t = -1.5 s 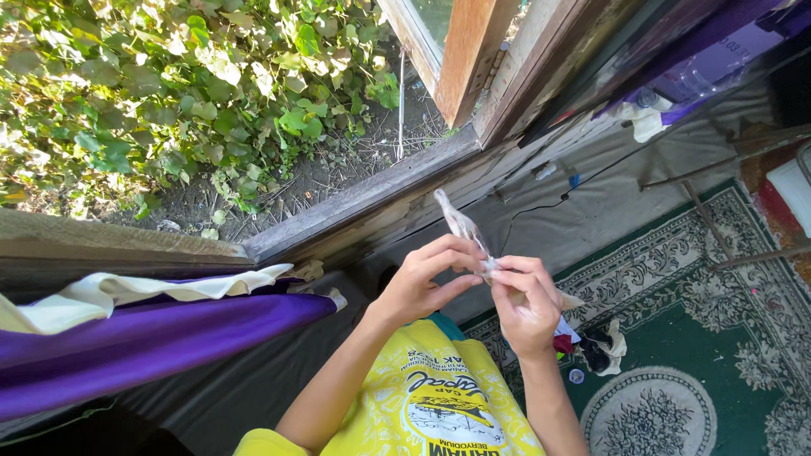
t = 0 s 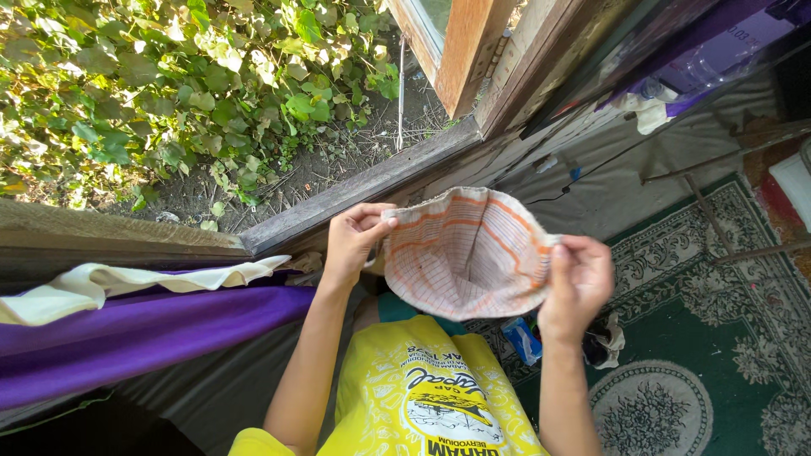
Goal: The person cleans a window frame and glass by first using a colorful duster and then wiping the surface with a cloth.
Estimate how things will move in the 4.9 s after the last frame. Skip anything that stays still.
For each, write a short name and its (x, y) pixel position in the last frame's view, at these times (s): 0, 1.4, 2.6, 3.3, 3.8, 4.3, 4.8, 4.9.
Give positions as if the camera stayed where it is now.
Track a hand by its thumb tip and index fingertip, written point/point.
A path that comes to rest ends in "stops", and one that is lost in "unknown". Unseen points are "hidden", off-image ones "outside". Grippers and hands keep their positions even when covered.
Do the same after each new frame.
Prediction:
white cloth with orange stripes: (466, 256) (446, 247) (458, 245) (469, 231) (461, 268) (476, 258) (461, 232) (460, 232)
left hand: (394, 223)/(392, 209) (446, 242)/(452, 240) (436, 242)/(438, 230) (406, 225)/(410, 214) (471, 265)/(473, 249) (478, 271)/(475, 262) (474, 270)/(478, 254) (473, 269)/(475, 254)
right hand: (559, 248)/(572, 241) (469, 251)/(466, 244) (484, 250)/(484, 241) (524, 248)/(540, 241) (489, 264)/(494, 257) (496, 266)/(500, 259) (486, 267)/(494, 262) (482, 267)/(493, 261)

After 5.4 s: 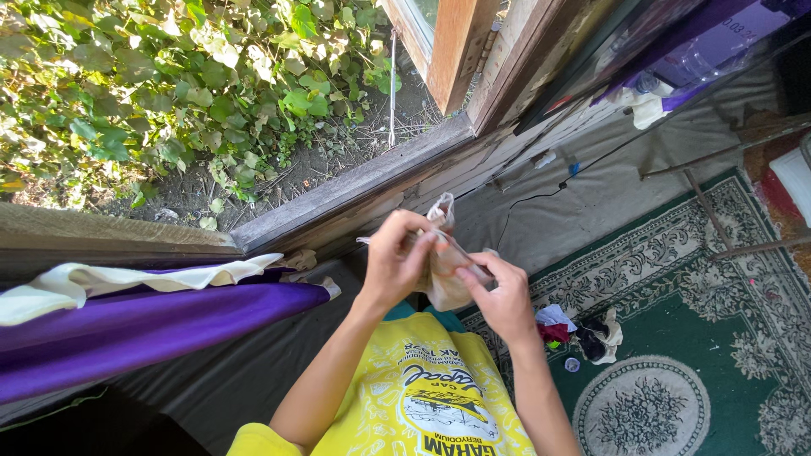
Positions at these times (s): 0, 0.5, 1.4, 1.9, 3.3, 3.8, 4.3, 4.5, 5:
white cloth with orange stripes: (445, 260) (461, 249) (488, 243) (473, 236) (485, 253) (500, 254) (464, 251) (436, 234) (491, 274)
left hand: (432, 235)/(429, 229) (395, 207)/(389, 206) (409, 214)/(409, 209) (400, 203)/(401, 197) (400, 199)/(427, 199) (440, 257)/(445, 215) (430, 240)/(431, 217) (429, 247)/(427, 210) (439, 250)/(443, 227)
right hand: (463, 272)/(472, 258) (549, 255)/(546, 247) (584, 255)/(583, 250) (552, 248)/(553, 243) (560, 255)/(544, 248) (580, 255)/(588, 225) (534, 262)/(525, 241) (500, 278)/(496, 248) (559, 279)/(559, 257)

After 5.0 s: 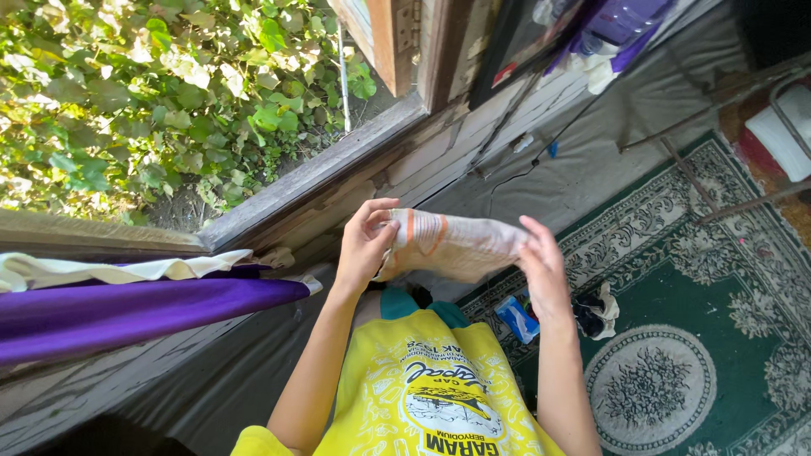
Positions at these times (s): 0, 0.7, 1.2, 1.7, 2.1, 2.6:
white cloth with orange stripes: (454, 244) (493, 247) (549, 336) outside outside outside
left hand: (398, 225)/(400, 202) (445, 220)/(460, 201) (525, 286)/(540, 282) (640, 416)/(657, 414) outside outside
right hand: (522, 243)/(521, 221) (563, 279)/(561, 268) (547, 398)/(569, 398) outside outside outside

